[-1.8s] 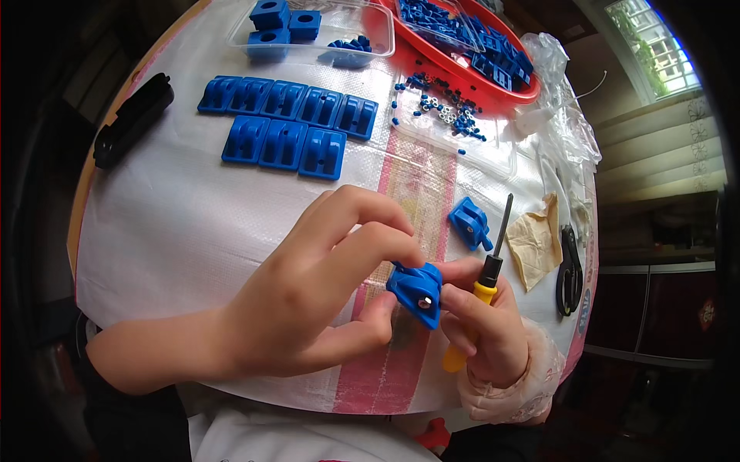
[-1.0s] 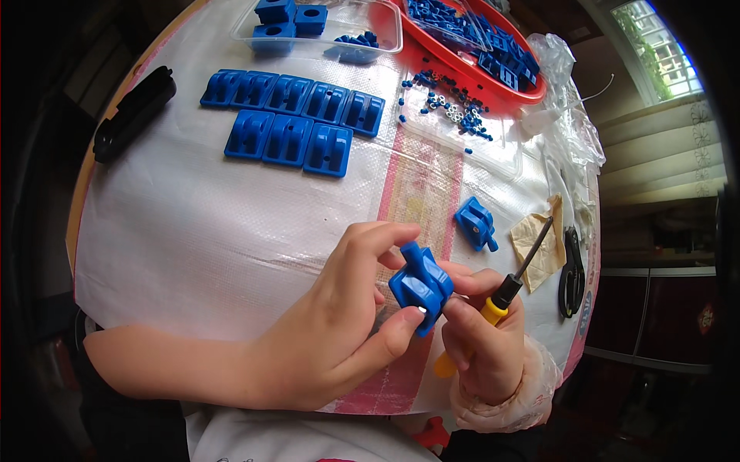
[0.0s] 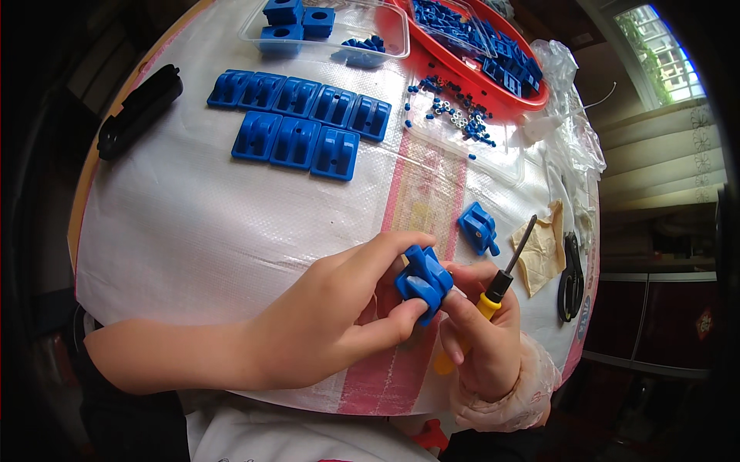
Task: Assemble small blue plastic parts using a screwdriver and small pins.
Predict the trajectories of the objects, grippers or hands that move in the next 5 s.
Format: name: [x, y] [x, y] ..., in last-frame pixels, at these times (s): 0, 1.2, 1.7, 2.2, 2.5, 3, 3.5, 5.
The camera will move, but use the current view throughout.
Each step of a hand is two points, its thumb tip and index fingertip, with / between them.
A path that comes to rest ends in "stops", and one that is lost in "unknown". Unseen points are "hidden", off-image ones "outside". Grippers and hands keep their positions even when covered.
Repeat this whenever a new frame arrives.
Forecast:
blue plastic hinge bracket with lever: [424, 284] [414, 296] [416, 276] [408, 270] [414, 265] [416, 265] [416, 265] [408, 264]
yellow and black screwdriver: [496, 291] [489, 303] [497, 282] [477, 277] [480, 270] [479, 272] [479, 266] [474, 271]
left hand: [410, 322]/[427, 240] [415, 332]/[407, 262] [412, 311]/[422, 236] [390, 290]/[410, 234] [387, 278]/[386, 256] [391, 290]/[391, 268] [389, 288]/[392, 270] [388, 300]/[393, 262]
right hand: [450, 296]/[444, 266] [439, 311]/[435, 271] [454, 286]/[440, 250] [429, 288]/[430, 267] [436, 281]/[435, 267] [436, 280]/[434, 271] [435, 278]/[439, 269] [451, 288]/[441, 256]

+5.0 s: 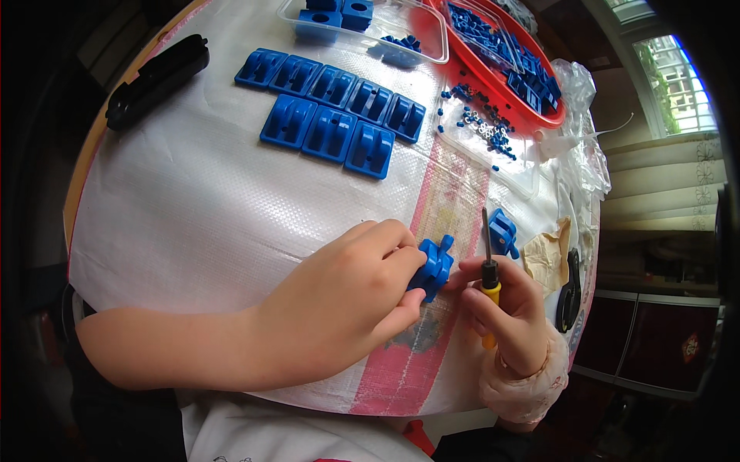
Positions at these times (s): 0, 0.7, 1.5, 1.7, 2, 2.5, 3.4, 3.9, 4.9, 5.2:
blue plastic hinge bracket with lever: [432, 268] [421, 242] [415, 228] [414, 228] [414, 228] [407, 223] [404, 218] stops
yellow and black screwdriver: [490, 278] [504, 283] [470, 295] [469, 294] [468, 294] [471, 278] [462, 279] [468, 272] stops
left hand: [411, 301]/[417, 265] [391, 249]/[402, 229] [393, 242]/[385, 225] [393, 242]/[383, 225] [393, 245]/[381, 226] [390, 239]/[374, 224] [388, 235]/[376, 213] stops
right hand: [468, 293]/[460, 261] [495, 309]/[499, 270] [468, 319]/[472, 285] [466, 319]/[472, 286] [466, 320]/[470, 283] [473, 297]/[474, 269] [458, 300]/[474, 282] [468, 287]/[482, 271] [457, 293]/[476, 274] [459, 291]/[481, 271]

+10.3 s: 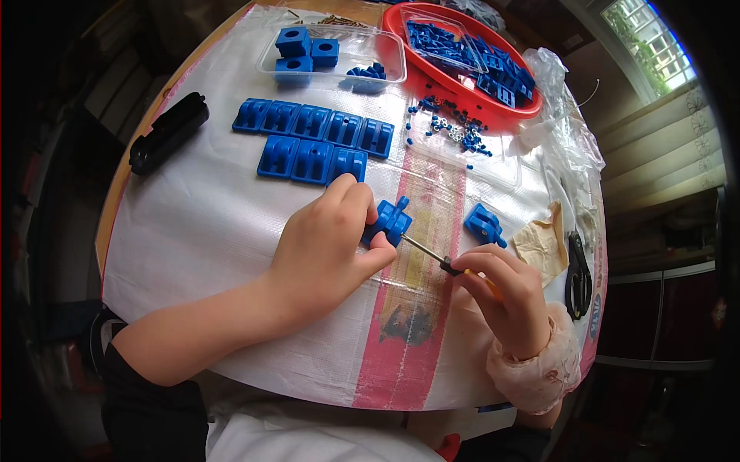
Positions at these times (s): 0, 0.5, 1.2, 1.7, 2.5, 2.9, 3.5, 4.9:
right hand: [454, 287]/[461, 264] [455, 286]/[459, 260] [449, 285]/[454, 255] [454, 283]/[456, 267] [453, 283]/[456, 265] [446, 289]/[453, 266] [457, 281]/[456, 264] [468, 272]/[461, 253]

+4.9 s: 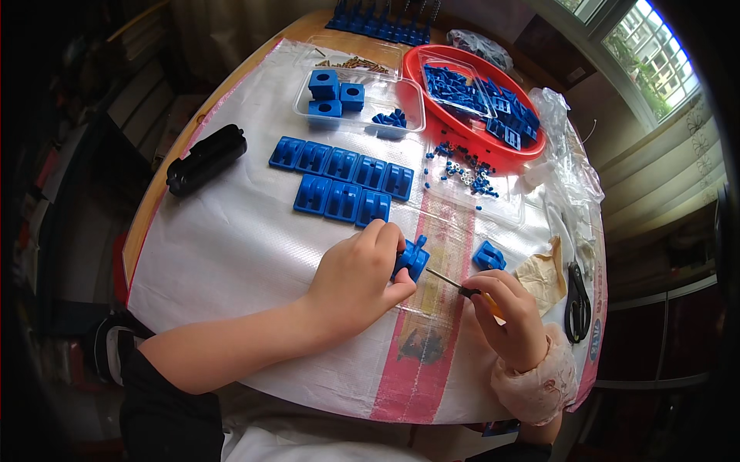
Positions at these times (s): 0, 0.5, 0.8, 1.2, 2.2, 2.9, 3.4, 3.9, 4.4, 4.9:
blue plastic hinge bracket with lever: [410, 259] [410, 259] [410, 256] [411, 265] [435, 308] [434, 320] [430, 334] [435, 340] [396, 376] [435, 320]
yellow and black screwdriver: [467, 291] [468, 291] [468, 295] [470, 301] [492, 290] stops
left hand: [401, 272]/[392, 251] [399, 273]/[388, 255] [396, 267]/[389, 253] [401, 278]/[402, 254] [417, 328]/[439, 294] [422, 346]/[447, 299] [421, 358]/[439, 309] [418, 356]/[433, 310] [407, 301]/[425, 289] [402, 328]/[427, 297]
right hand: [475, 301]/[469, 284] [472, 304]/[470, 285] [472, 307]/[470, 290] [476, 313]/[472, 299] [457, 327]/[464, 303] [442, 341]/[419, 314] [443, 351]/[442, 332] [445, 344]/[447, 339] [424, 383]/[414, 358] [439, 341]/[441, 303]

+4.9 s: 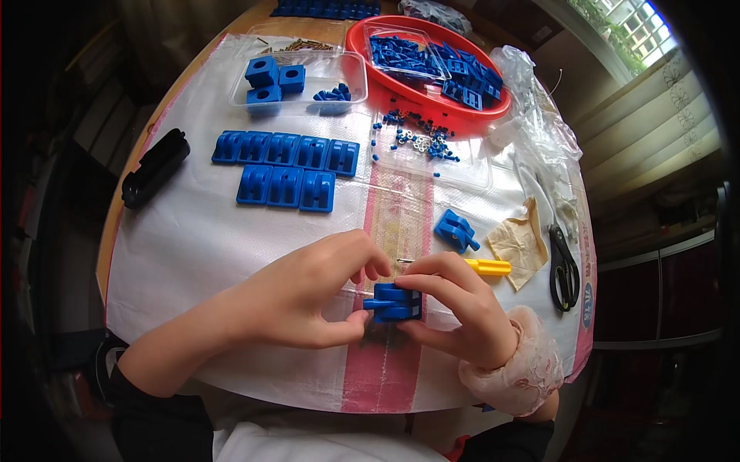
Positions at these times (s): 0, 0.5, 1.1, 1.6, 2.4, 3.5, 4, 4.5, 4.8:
blue plastic hinge bracket with lever: [394, 303] [400, 299] [396, 309] [381, 279] [349, 238] stops
blue plastic hinge bracket with lever: [456, 231] [456, 231] [456, 231] [456, 231] [401, 278] [394, 280] [379, 296] [356, 317] [368, 320]
yellow and black screwdriver: [468, 266] [468, 266] [468, 266] [468, 266] [468, 266] [468, 266] [452, 265] [449, 269] [448, 279]
left hand: [360, 315]/[381, 278] [364, 321]/[387, 290] [378, 343]/[400, 297] [368, 302]/[369, 264] [394, 314]/[404, 251] [385, 302]/[395, 234] [367, 299]/[392, 273] [338, 302]/[349, 287] [357, 338]/[362, 312]
right hand: [406, 325]/[398, 284] [415, 309]/[419, 287] [408, 327]/[425, 300] [439, 283]/[463, 235] [418, 296]/[421, 259] [409, 328]/[421, 278] [453, 276]/[454, 255] [441, 291]/[452, 264] [445, 306]/[446, 276]

